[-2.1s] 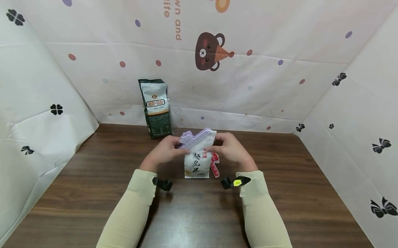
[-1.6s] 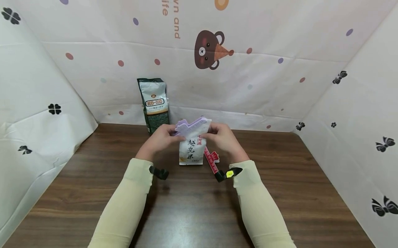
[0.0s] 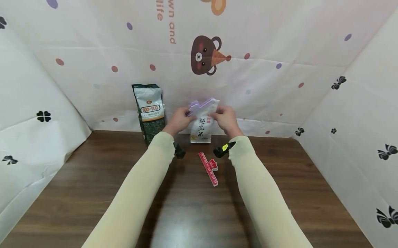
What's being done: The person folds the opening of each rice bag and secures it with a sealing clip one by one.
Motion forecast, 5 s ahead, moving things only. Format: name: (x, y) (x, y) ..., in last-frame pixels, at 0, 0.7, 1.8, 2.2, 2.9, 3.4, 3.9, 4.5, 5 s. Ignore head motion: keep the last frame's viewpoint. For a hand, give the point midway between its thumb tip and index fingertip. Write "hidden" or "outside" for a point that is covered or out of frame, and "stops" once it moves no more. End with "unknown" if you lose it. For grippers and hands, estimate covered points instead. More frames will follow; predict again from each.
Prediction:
left hand: (197, 114) (202, 116) (196, 117) (192, 118) (185, 119) (179, 120) (171, 119) (161, 115) (154, 111)
right hand: (211, 112) (216, 114) (218, 111) (221, 113) (213, 115) (202, 115) (193, 114) (183, 114) (178, 111)

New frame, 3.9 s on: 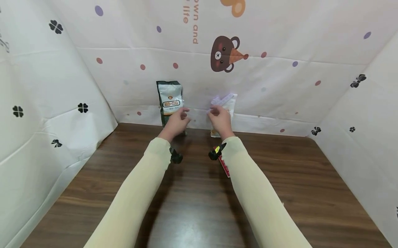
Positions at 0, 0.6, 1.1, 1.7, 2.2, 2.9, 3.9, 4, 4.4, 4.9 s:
left hand: (190, 113) (181, 109) (175, 106) (167, 101) (160, 99) (159, 94) (165, 85) (167, 87) stops
right hand: (210, 109) (201, 109) (197, 106) (191, 105) (187, 105) (183, 104) (185, 100) (185, 99) stops

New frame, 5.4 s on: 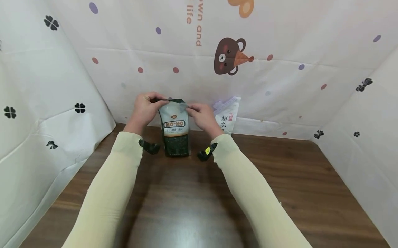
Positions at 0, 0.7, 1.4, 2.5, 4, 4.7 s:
green KO-KO rice bag: (175, 128) (184, 139) (196, 146) stops
left hand: (168, 99) (177, 109) (191, 117) (202, 121) (195, 124) (193, 115)
right hand: (185, 106) (196, 116) (210, 125) (207, 125) (200, 123) (198, 122)

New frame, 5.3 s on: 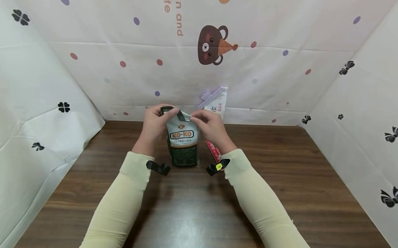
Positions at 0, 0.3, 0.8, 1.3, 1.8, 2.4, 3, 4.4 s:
right hand: (191, 118) (191, 117) (186, 111) (185, 113) (195, 117) (210, 125) (212, 131) (218, 147)

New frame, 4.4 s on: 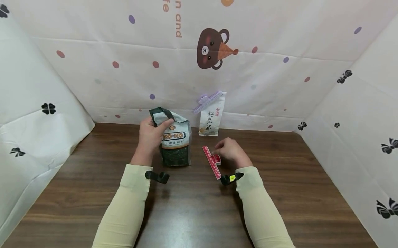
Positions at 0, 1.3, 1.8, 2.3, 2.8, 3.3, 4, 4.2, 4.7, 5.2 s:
red sealing clip: (213, 162) (213, 162) (213, 162) (210, 160) (207, 155) (205, 152) (208, 147) (209, 145) (210, 142) (211, 139)
right hand: (215, 153) (218, 157) (215, 156) (213, 156) (213, 151) (213, 149) (215, 145) (216, 143) (218, 140) (219, 138)

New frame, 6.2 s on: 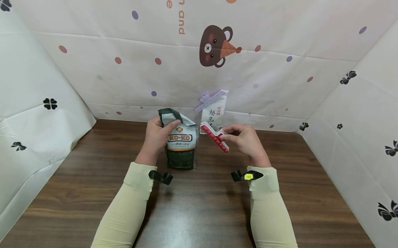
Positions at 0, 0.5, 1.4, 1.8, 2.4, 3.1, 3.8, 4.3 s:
red sealing clip: (215, 136) (215, 136) (211, 134) (208, 135) (206, 135) (204, 134) (201, 133) (200, 133)
right hand: (223, 135) (223, 133) (218, 132) (216, 132) (213, 132) (212, 132) (209, 131) (208, 132)

